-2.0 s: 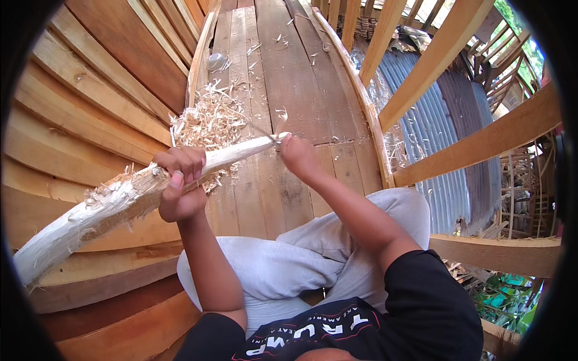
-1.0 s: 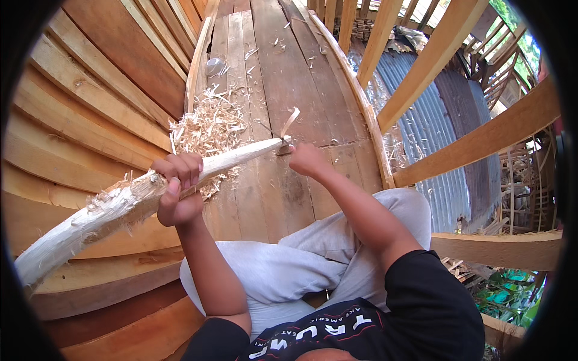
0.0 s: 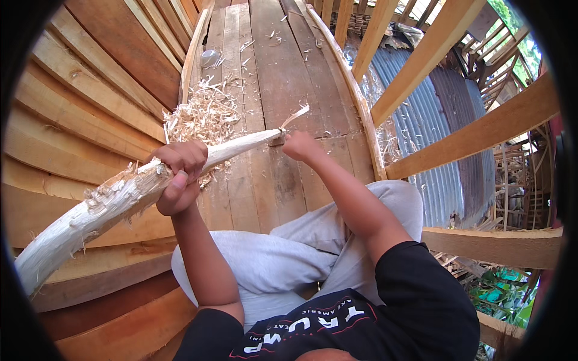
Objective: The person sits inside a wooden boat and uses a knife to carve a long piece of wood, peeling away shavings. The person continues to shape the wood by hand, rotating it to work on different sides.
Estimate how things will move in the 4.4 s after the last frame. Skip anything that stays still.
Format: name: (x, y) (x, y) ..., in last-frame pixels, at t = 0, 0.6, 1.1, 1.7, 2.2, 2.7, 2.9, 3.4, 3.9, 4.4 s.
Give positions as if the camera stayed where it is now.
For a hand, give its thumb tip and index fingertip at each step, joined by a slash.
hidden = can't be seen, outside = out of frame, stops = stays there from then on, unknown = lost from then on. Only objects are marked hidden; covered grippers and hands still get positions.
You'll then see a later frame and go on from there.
long pale wooden stick: (160, 172) (160, 176) (159, 180) (128, 181) (117, 191) (111, 194) (113, 184) (119, 162) (140, 180) (143, 183)
carving knife: (282, 131) (282, 130) (281, 128) (306, 118) (297, 110) (213, 64) (248, 104) (251, 126) (249, 138) (250, 136)
left hand: (182, 177)/(177, 172) (185, 177)/(180, 174) (185, 179)/(180, 176) (139, 182)/(140, 177) (127, 192)/(129, 188) (129, 194)/(131, 189) (133, 173)/(136, 170) (152, 159)/(135, 131) (163, 156)/(155, 156) (158, 169)/(155, 164)
right hand: (286, 140)/(292, 144) (288, 137)/(293, 143) (286, 132)/(290, 138) (303, 125)/(312, 126) (295, 117)/(299, 118) (217, 78)/(220, 85) (260, 128)/(262, 131) (260, 144)/(264, 139) (259, 144)/(260, 162) (256, 141)/(261, 161)

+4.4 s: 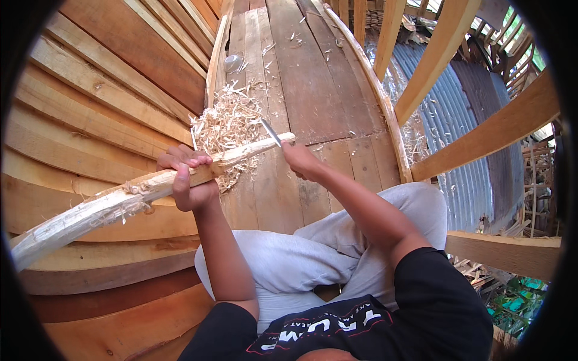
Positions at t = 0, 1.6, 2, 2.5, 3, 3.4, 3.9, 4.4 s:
carving knife: (275, 137) (280, 140) (242, 144) (280, 139) (257, 144) (280, 140) (264, 144) (255, 143)
left hand: (180, 169)/(178, 164) (173, 175)/(174, 169) (174, 178)/(175, 172) (175, 178)/(174, 171) (170, 181)/(169, 173) (175, 183)/(173, 173) (169, 170)/(167, 165) (169, 174)/(165, 170)
right hand: (282, 142)/(287, 162) (276, 146)/(278, 163) (260, 147)/(267, 168) (277, 145)/(284, 163) (270, 146)/(281, 163) (278, 145)/(286, 163) (276, 150)/(281, 168) (268, 149)/(277, 166)

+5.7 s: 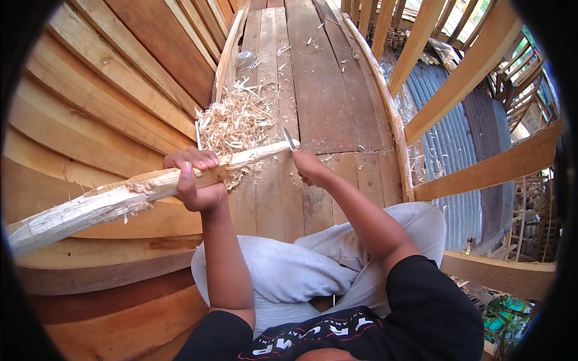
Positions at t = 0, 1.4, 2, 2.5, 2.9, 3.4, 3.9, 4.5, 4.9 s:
carving knife: (291, 143) (310, 130) (303, 132) (286, 131) (273, 134) (283, 131) (251, 138) (259, 137) (289, 132)
left hand: (185, 166)/(184, 164) (190, 161)/(195, 163) (188, 164)/(193, 164) (185, 166)/(189, 165) (187, 169)/(190, 167) (190, 168)/(192, 166) (183, 165)/(189, 165) (174, 162)/(184, 165) (177, 163)/(188, 168)
right hand: (291, 151)/(293, 165) (307, 137)/(312, 153) (303, 140)/(304, 156) (293, 141)/(298, 156) (280, 143)/(287, 162) (286, 140)/(290, 159) (269, 148)/(274, 170) (277, 145)/(278, 167) (277, 143)/(280, 164)

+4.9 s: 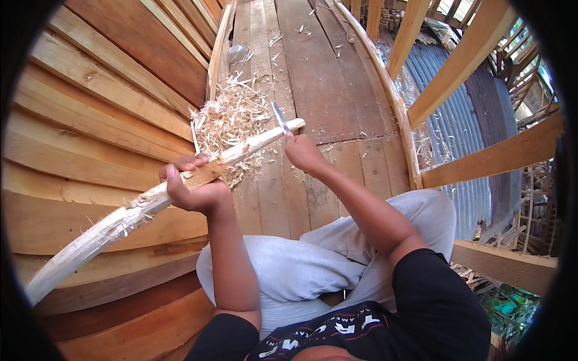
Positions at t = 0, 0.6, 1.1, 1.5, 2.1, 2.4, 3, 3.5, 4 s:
long pale wooden stick: (165, 192) (162, 192) (164, 196) (160, 190) (177, 199) (173, 198) (171, 197) (167, 202) (168, 201)
carving knife: (284, 125) (276, 130) (256, 131) (268, 140) (268, 129) (266, 136) (279, 134) (248, 151) (260, 142)
left hand: (167, 173)/(179, 176) (160, 172)/(176, 174) (165, 172)/(175, 175) (171, 165)/(174, 165) (194, 169)/(193, 169) (182, 169)/(185, 169) (179, 170)/(183, 171) (173, 173)/(179, 174) (174, 175)/(180, 175)
right hand: (271, 137)/(277, 159) (270, 142)/(273, 165) (267, 145)/(273, 162) (265, 155)/(280, 165) (283, 134)/(283, 154) (280, 136)/(284, 155) (289, 132)/(293, 151) (274, 139)/(281, 161) (280, 133)/(286, 151)

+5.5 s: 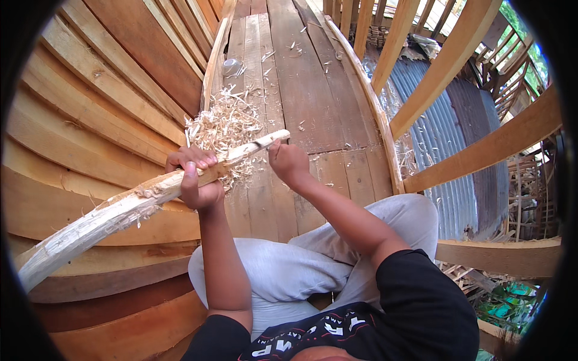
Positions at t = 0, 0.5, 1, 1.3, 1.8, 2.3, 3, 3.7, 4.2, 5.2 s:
long pale wooden stick: (170, 183) (156, 181) (157, 182) (160, 181) (159, 183) (160, 181) (159, 184) (160, 183) (154, 182) (134, 192)
carving knife: (262, 145) (234, 150) (237, 151) (257, 148) (265, 140) (269, 142) (261, 146) (283, 133) (335, 121) (332, 160)
left hand: (192, 166)/(189, 167) (174, 162)/(175, 162) (174, 163)/(176, 163) (174, 163)/(176, 164) (179, 166)/(177, 165) (176, 165)/(175, 165) (179, 165)/(176, 164) (182, 164)/(181, 164) (175, 164)/(171, 164) (140, 181)/(142, 181)
right hand: (282, 141)/(287, 157) (260, 153)/(272, 163) (256, 159)/(266, 160) (259, 158)/(268, 160) (268, 152)/(277, 155) (269, 151)/(278, 154) (271, 152)/(281, 160) (290, 147)/(295, 149) (333, 134)/(340, 131) (319, 183)/(319, 167)

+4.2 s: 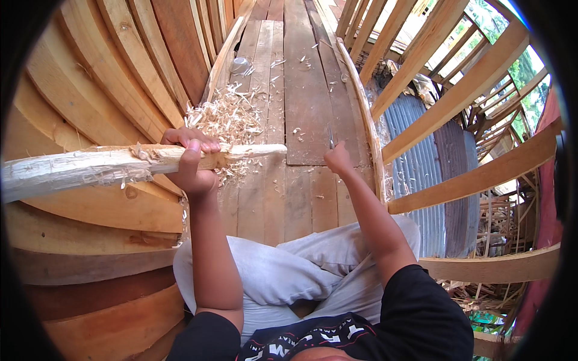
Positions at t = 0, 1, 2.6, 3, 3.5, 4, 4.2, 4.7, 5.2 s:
long pale wooden stick: (163, 159) (144, 163) (124, 181) (122, 193) (119, 196) (151, 170) (155, 163) (160, 155) (172, 127)
carving knife: (331, 138) (321, 174) (326, 178) (299, 191) (306, 189) (302, 155) (307, 154) (280, 152) (277, 130)
left hand: (192, 145)/(185, 143) (156, 152)/(156, 154) (138, 172)/(139, 167) (134, 189)/(135, 182) (131, 194)/(133, 181) (167, 169)/(164, 161) (169, 168)/(166, 160) (164, 130)/(160, 128) (204, 133)/(202, 92)
right hand: (328, 150)/(333, 149) (306, 195)/(307, 179) (307, 196)/(314, 190) (316, 203)/(313, 196) (326, 179)/(319, 172) (308, 167)/(306, 161) (303, 164)/(303, 158) (285, 166)/(284, 162) (273, 168)/(286, 152)

